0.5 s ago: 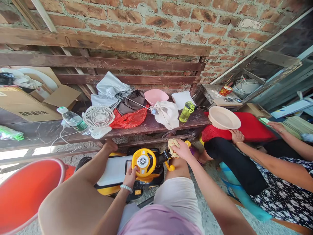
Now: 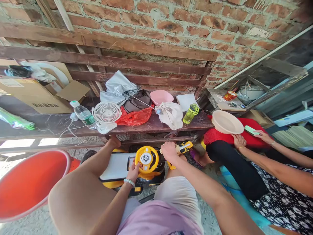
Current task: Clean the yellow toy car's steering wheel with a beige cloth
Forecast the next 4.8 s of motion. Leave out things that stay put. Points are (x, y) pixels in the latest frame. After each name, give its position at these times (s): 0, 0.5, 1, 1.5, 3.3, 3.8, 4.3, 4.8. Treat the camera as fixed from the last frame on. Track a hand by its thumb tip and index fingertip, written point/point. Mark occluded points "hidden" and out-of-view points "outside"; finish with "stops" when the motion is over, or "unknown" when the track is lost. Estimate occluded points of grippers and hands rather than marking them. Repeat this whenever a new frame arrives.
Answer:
beige cloth: (175, 149) (174, 147) (164, 154) (185, 146) (187, 147) (184, 150) (183, 150) (186, 145)
right hand: (165, 148)/(164, 149) (172, 144)/(172, 143) (162, 164)/(159, 161) (186, 143)/(189, 140) (183, 149)/(184, 146) (184, 143)/(183, 142) (177, 149)/(188, 145) (183, 145)/(189, 139)

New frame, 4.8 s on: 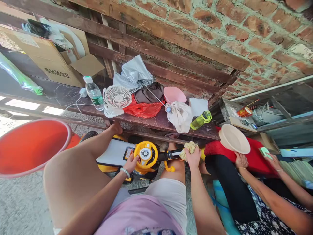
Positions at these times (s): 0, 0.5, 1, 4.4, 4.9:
beige cloth: (188, 150) (190, 155) (184, 159) hidden (175, 165)
right hand: (185, 149)/(192, 146) (189, 153)/(194, 152) (184, 158)/(188, 154) unknown

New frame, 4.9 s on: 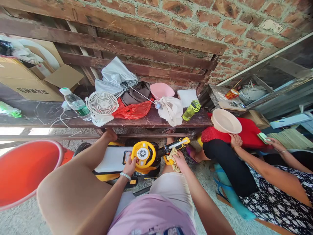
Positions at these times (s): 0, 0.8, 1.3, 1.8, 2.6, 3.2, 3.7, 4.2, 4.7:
beige cloth: (173, 159) (176, 153) (167, 152) (172, 154) (174, 156) (185, 147) (185, 147) (174, 156) (184, 150)
right hand: (172, 154)/(171, 152) (182, 159)/(176, 153) (171, 157)/(164, 151) (179, 159)/(171, 154) (175, 156)/(169, 147) (184, 152)/(182, 142) (185, 150)/(183, 140) (175, 160)/(169, 148) (183, 152)/(181, 143)

